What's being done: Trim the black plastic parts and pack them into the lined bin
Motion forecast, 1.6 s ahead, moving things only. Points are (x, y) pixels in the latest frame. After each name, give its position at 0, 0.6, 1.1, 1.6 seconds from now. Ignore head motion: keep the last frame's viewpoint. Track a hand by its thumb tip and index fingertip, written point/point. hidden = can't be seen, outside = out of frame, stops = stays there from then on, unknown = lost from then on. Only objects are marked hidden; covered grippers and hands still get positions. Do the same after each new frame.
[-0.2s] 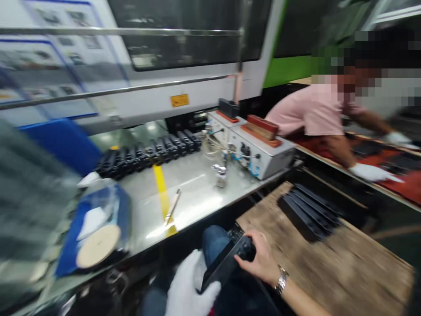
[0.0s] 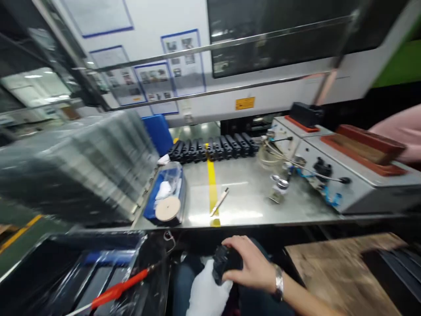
black plastic housing part: (222, 262) (193, 305) (187, 290) (175, 298)
slim trimming knife: (220, 202) (231, 206) (207, 278) outside
left hand: (226, 280)/(224, 268) (194, 283)/(193, 268) (174, 270)/(186, 260) (153, 279)/(172, 271)
right hand: (221, 265)/(226, 244) (229, 211)/(233, 214) (224, 280)/(208, 274) (227, 306)/outside

